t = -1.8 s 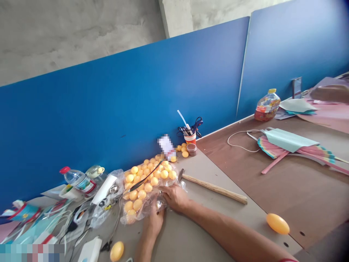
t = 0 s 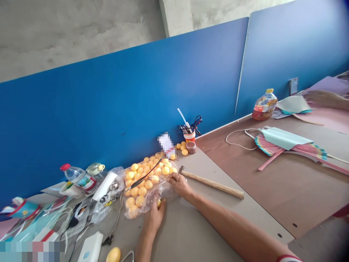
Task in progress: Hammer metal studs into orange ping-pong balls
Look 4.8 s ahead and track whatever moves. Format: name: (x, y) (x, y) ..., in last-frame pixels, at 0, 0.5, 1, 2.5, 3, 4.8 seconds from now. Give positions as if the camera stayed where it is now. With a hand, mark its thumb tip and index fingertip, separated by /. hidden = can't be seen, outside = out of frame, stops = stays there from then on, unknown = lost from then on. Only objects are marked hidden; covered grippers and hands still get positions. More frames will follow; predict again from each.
right hand: (168, 179)/(169, 182) (174, 172)/(171, 174) (179, 181)/(177, 183) (167, 196)/(165, 197) (166, 190)/(166, 192) (166, 199)/(165, 200)

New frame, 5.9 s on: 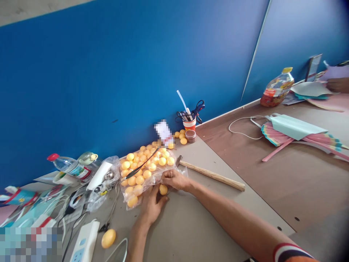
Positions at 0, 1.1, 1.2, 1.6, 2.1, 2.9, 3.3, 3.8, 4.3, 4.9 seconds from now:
left hand: (164, 193)/(163, 183) (162, 191)/(160, 181) (162, 191)/(161, 182) (164, 192)/(163, 182) (160, 187)/(157, 178) (162, 188)/(160, 180) stops
right hand: (160, 182)/(164, 184) (164, 185)/(169, 187) (163, 182)/(168, 184) (164, 174)/(166, 177) (165, 172)/(168, 174) (165, 184)/(168, 185) (165, 186)/(169, 187) (165, 185)/(168, 186) (166, 185)/(171, 185) (165, 183)/(167, 184)

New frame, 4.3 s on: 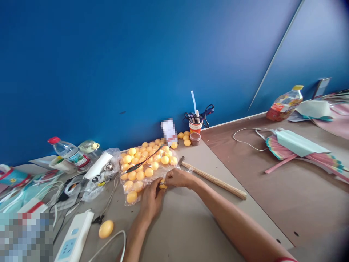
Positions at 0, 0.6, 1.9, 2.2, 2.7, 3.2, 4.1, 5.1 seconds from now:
left hand: (162, 188)/(162, 178) (162, 187)/(161, 177) (162, 187)/(162, 176) (163, 186)/(163, 179) (162, 186)/(162, 186) (162, 185)/(161, 187) (160, 186)/(160, 177) (163, 188)/(160, 178)
right hand: (166, 183)/(172, 184) (166, 181)/(168, 182) (165, 182)/(167, 184) (164, 185)/(167, 186) (166, 185)/(166, 187) (166, 186)/(165, 188) (165, 186)/(163, 186) (165, 185)/(162, 187)

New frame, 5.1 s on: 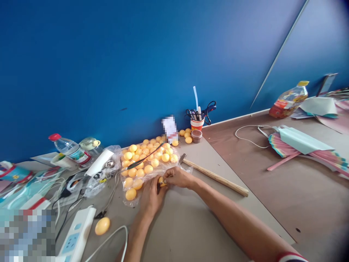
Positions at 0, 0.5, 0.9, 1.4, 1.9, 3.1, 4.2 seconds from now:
right hand: (167, 182)/(163, 184) (168, 183)/(165, 185) (168, 183)/(166, 185) (168, 182)/(167, 183) (168, 184)/(166, 184) (168, 180)/(168, 178) (170, 183)/(169, 185)

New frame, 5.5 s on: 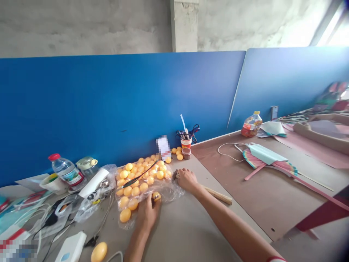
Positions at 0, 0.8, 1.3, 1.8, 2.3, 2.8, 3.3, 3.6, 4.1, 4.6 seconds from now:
wooden-handled hammer: (203, 188) (183, 201) (183, 201) (183, 204) (188, 203) (188, 197) (187, 200) (190, 198) (193, 189) (193, 187)
orange ping-pong ball with metal studs: (156, 197) (156, 198) (157, 199) (156, 201) (158, 198) (155, 195) (138, 192) (135, 193) (136, 195) (135, 198)
left hand: (157, 198)/(153, 191) (157, 199)/(155, 194) (157, 200)/(156, 194) (157, 199)/(158, 193) (158, 197)/(158, 191) (153, 195)/(159, 194) (133, 193)/(136, 190) (130, 194)/(131, 188) (134, 199)/(130, 191) (135, 202)/(129, 190)
right hand: (179, 178)/(179, 175) (169, 192)/(174, 200) (171, 194)/(170, 200) (171, 197)/(172, 204) (174, 194)/(179, 204) (177, 187)/(180, 196) (175, 190)/(178, 200) (178, 188)/(179, 195) (183, 178)/(181, 182) (184, 176)/(181, 180)

